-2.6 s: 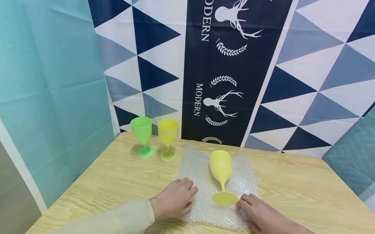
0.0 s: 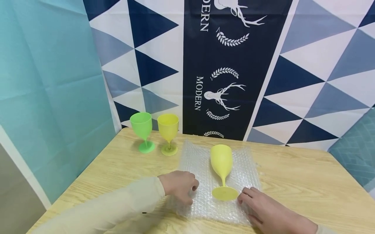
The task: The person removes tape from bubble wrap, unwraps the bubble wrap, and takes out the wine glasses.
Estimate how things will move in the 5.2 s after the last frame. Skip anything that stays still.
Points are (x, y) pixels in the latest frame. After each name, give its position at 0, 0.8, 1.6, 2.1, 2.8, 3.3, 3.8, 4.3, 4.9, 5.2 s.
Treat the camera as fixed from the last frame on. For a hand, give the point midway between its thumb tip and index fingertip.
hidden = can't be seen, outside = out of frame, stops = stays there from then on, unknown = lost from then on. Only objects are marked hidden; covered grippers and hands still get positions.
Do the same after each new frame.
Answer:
yellow plastic wine glass: (223, 168) (223, 168) (223, 168) (223, 170) (223, 170) (216, 170) (216, 171) (215, 172) (211, 175) (207, 174)
left hand: (196, 197) (213, 162) (228, 149) (233, 148) (234, 152) (228, 148) (229, 148) (225, 148) (220, 149) (213, 148)

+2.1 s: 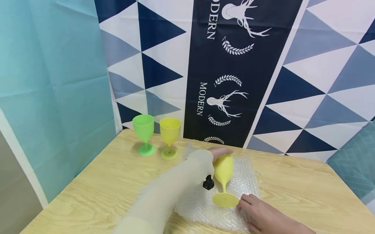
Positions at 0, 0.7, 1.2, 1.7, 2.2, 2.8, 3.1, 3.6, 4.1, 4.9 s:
yellow plastic wine glass: (224, 175) (223, 176) (217, 175) (217, 176) (216, 177) (213, 180) (210, 178) (195, 167) (167, 150) (153, 148)
left hand: (234, 153) (235, 158) (229, 154) (231, 153) (226, 153) (222, 154) (216, 153) (201, 146) (171, 133) (158, 135)

